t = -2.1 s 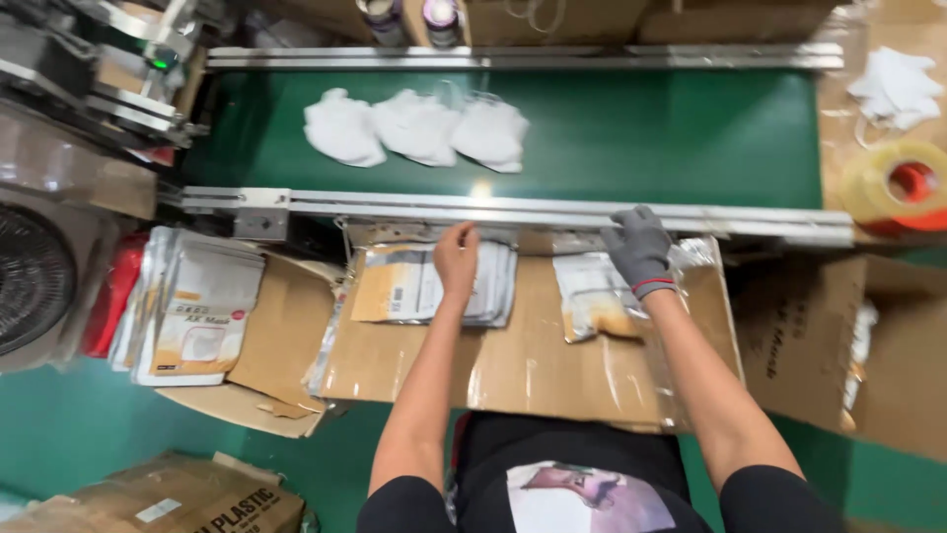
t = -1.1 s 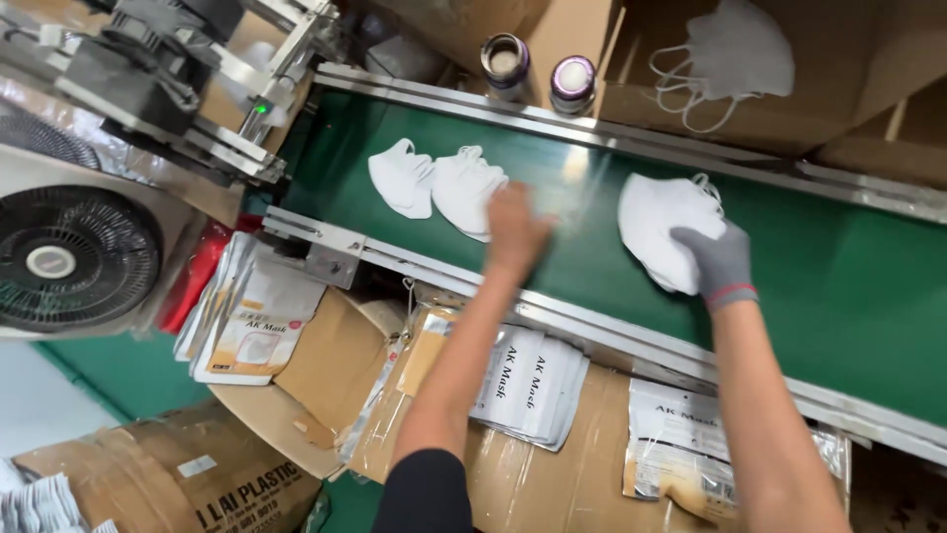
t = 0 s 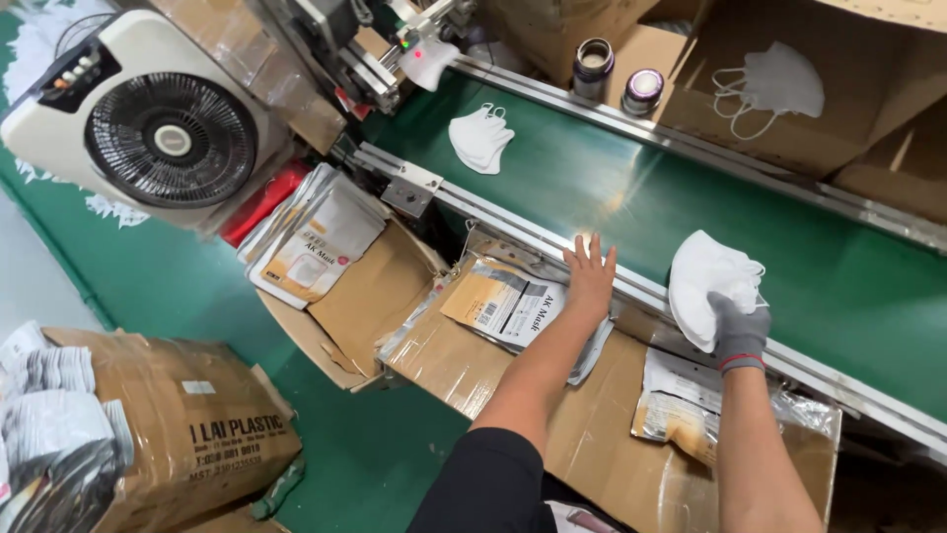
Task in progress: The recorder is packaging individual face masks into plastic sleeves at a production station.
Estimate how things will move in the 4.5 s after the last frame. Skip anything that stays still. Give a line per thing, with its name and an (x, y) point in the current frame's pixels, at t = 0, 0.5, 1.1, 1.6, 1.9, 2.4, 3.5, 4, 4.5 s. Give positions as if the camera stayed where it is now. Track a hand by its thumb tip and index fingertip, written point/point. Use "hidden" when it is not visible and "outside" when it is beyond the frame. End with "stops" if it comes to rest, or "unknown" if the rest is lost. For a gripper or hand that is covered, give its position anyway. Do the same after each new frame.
stack of white face masks: (710, 286) (713, 274) (634, 170) (611, 187) (628, 211) (660, 257) (625, 365) hidden hidden
white and orange AK Mask sleeve: (513, 306) (513, 306) (513, 306) (513, 306) (513, 306) (506, 302) (605, 279) (628, 271) (647, 327)
left hand: (599, 284)/(612, 244) (622, 267)/(608, 258) (627, 230)/(619, 216) (608, 219)/(598, 200) (627, 239)/(623, 200) (544, 309)/(536, 308) (650, 324)/(638, 312) (623, 313)/(620, 282) (637, 351)/(632, 321)
right hand: (714, 291)/(729, 279) (716, 290)/(731, 278) (662, 204)/(661, 194) (629, 232)/(646, 207) (616, 242)/(641, 205) (656, 267)/(673, 251) (632, 321)/(644, 311) (652, 312)/(650, 282) (680, 340)/(671, 321)

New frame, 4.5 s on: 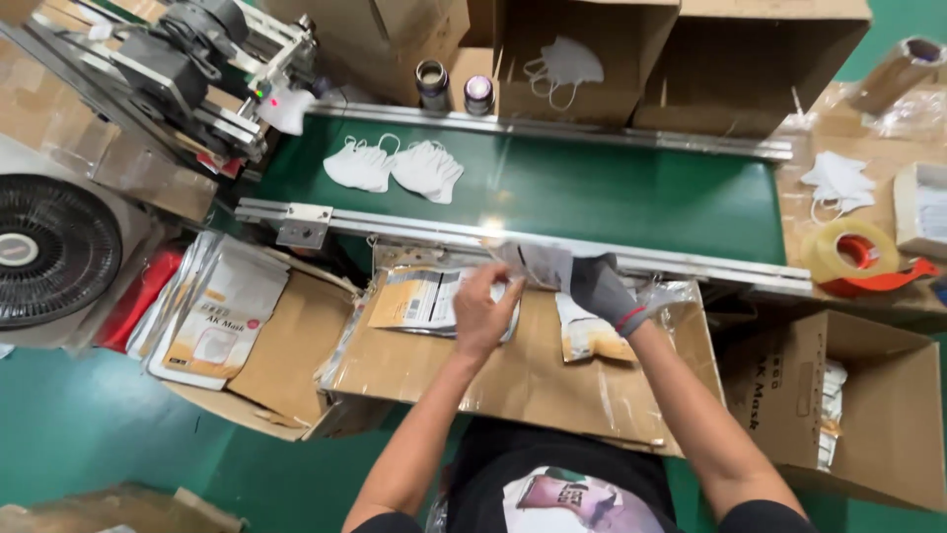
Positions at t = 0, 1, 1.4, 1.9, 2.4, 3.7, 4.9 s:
stack of white face masks: (426, 170) (426, 170) (426, 170) (426, 170) outside outside (583, 91)
white and orange AK Mask sleeve: (536, 266) (512, 299) (658, 276) (589, 310) stops
left hand: (533, 286)/(521, 264) (481, 238)/(483, 246) (495, 254)/(502, 250) (480, 262)/(482, 259) (513, 182)/(505, 179) (505, 177)/(499, 174) (505, 210)/(488, 185)
right hand: (567, 272)/(554, 259) (547, 329)/(556, 343) (666, 288)/(665, 260) (621, 297)/(648, 278) (578, 206)/(576, 208) (535, 161)/(539, 151) (569, 220)/(575, 208)

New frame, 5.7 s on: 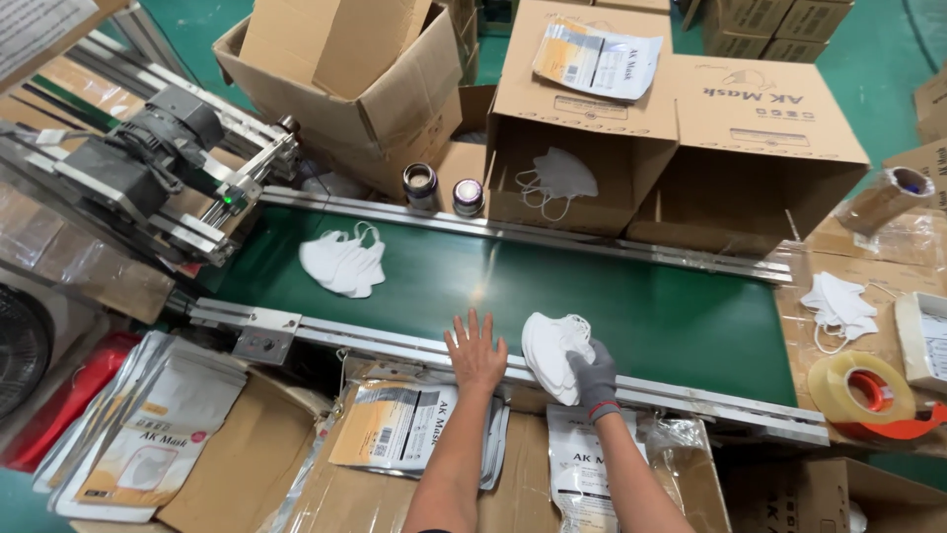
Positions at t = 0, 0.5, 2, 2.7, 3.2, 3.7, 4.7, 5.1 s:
stack of white face masks: (555, 352) (553, 358) (488, 305) (474, 314) (500, 297) (500, 357) (528, 430) hidden
white and orange AK Mask sleeve: (405, 429) (405, 429) (405, 429) (405, 429) (405, 429) (403, 431) (512, 360) (502, 387)
left hand: (501, 339)/(484, 312) (485, 311)/(464, 281) (483, 338)/(473, 307) (478, 325)/(463, 311) (473, 361)/(450, 329) (443, 420)/(441, 421) (514, 418)/(497, 402) (517, 442)/(537, 443)
right hand: (570, 350)/(578, 337) (572, 366)/(580, 351) (497, 317)/(503, 287) (489, 336)/(501, 304) (501, 319)/(506, 286) (510, 363)/(511, 344) (535, 407)/(536, 392) (520, 398)/(522, 376)

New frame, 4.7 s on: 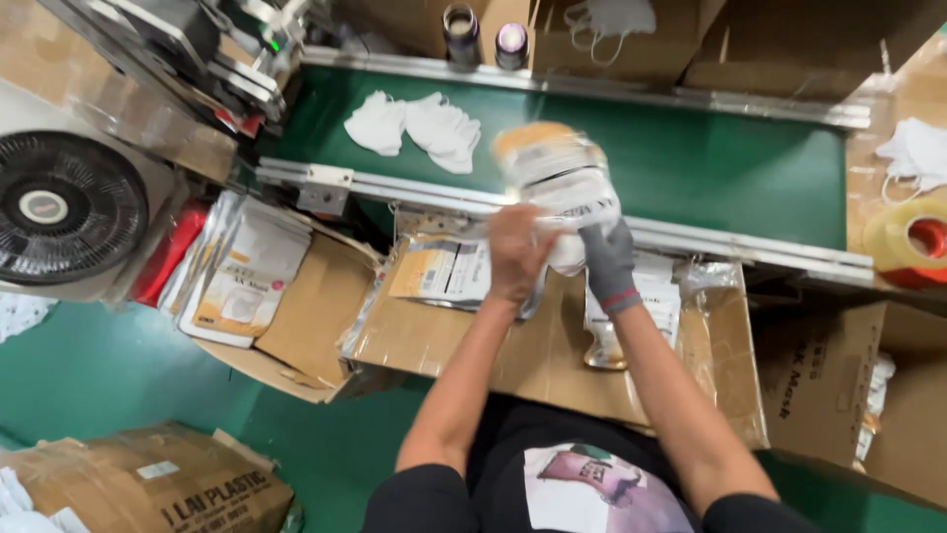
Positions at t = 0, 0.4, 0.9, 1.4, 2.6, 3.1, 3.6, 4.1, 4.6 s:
stack of white face masks: (442, 132) (442, 132) (442, 132) (442, 132) (442, 132) (575, 132) (576, 97) (542, 121) (595, 196)
white and orange AK Mask sleeve: (556, 178) (545, 213) (533, 246) (559, 262) (621, 288) stops
left hand: (556, 228)/(540, 216) (557, 261)/(576, 268) (521, 216)/(521, 214) (545, 221)/(541, 224) (525, 234)/(527, 230) (509, 133)/(503, 128) (577, 150)/(573, 145) (543, 160)/(539, 155) (541, 245)/(522, 186)
right hand: (576, 235)/(577, 224) (561, 226)/(564, 205) (552, 238)/(572, 220) (558, 233)/(564, 234) (648, 254)/(667, 239) (576, 143)/(612, 155) (583, 120)/(586, 114) (556, 135)/(559, 124) (603, 205)/(608, 194)

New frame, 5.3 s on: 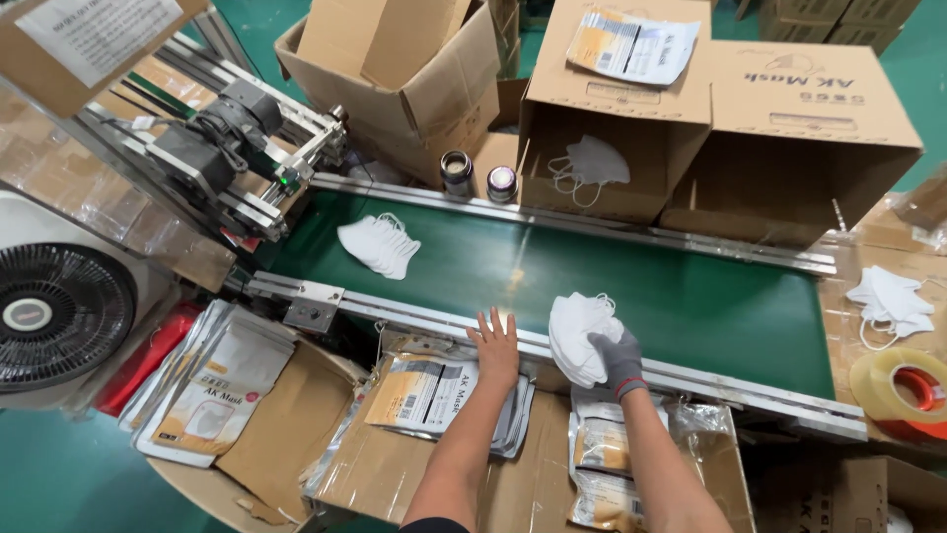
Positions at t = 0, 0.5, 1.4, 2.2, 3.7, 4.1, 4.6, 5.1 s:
stack of white face masks: (583, 336) (578, 308) (533, 267) (545, 255) (552, 378) hidden hidden hidden
white and orange AK Mask sleeve: (432, 397) (432, 397) (432, 397) (432, 397) (562, 309) (543, 361) (537, 401) (536, 391)
left hand: (503, 358)/(508, 315) (533, 314)/(524, 299) (523, 316)/(508, 283) (510, 322)/(499, 301) (527, 347)/(514, 335) (552, 395)/(560, 393) (518, 359)/(518, 354) (523, 324)/(519, 329)
right hand: (591, 334)/(597, 321) (597, 334)/(603, 320) (545, 300)/(548, 276) (537, 307)/(541, 288) (567, 352)/(565, 347) (568, 359)/(570, 349) (559, 387)/(573, 369) (544, 372)/(549, 371)

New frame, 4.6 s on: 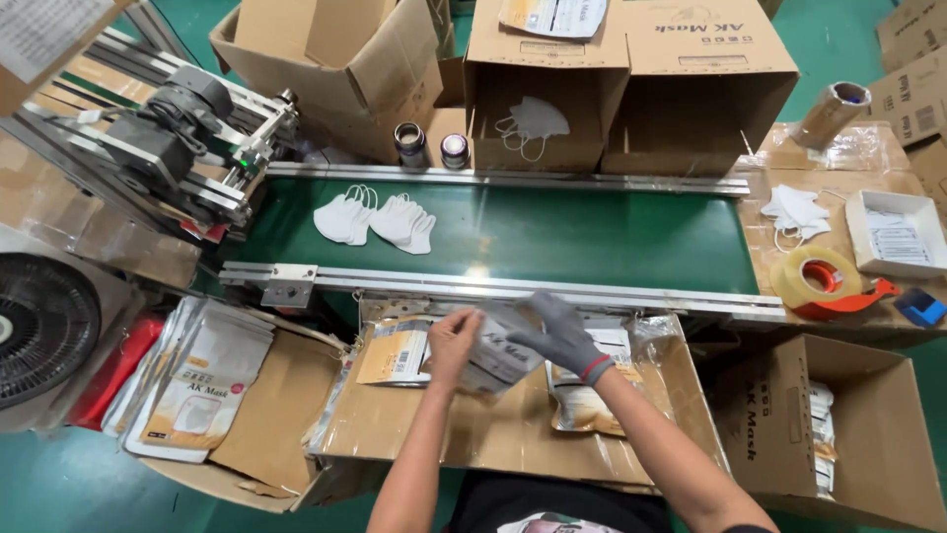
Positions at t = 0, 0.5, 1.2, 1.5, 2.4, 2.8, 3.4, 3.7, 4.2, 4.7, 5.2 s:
stack of white face masks: (401, 225) (401, 225) (401, 225) (401, 225) (463, 174) (532, 159) (494, 145) (497, 144) (544, 232) (545, 254) (541, 255)
white and orange AK Mask sleeve: (500, 349) (496, 339) (475, 345) (594, 366) (583, 354) stops
left hand: (478, 315)/(477, 311) (477, 276)/(474, 282) (446, 300)/(446, 313) (509, 312)/(510, 311) (475, 230)/(467, 225) (424, 215)/(400, 198) (429, 225)/(424, 226) (490, 247)/(477, 235) (516, 281)/(483, 251) stops
right hand: (517, 329)/(528, 312) (502, 317)/(506, 317) (541, 412)/(541, 405) (614, 360)/(616, 349) (545, 256)/(541, 260) (548, 220)/(551, 211) (509, 210)/(512, 201) (516, 218)/(515, 208) (560, 264)/(562, 255) stops

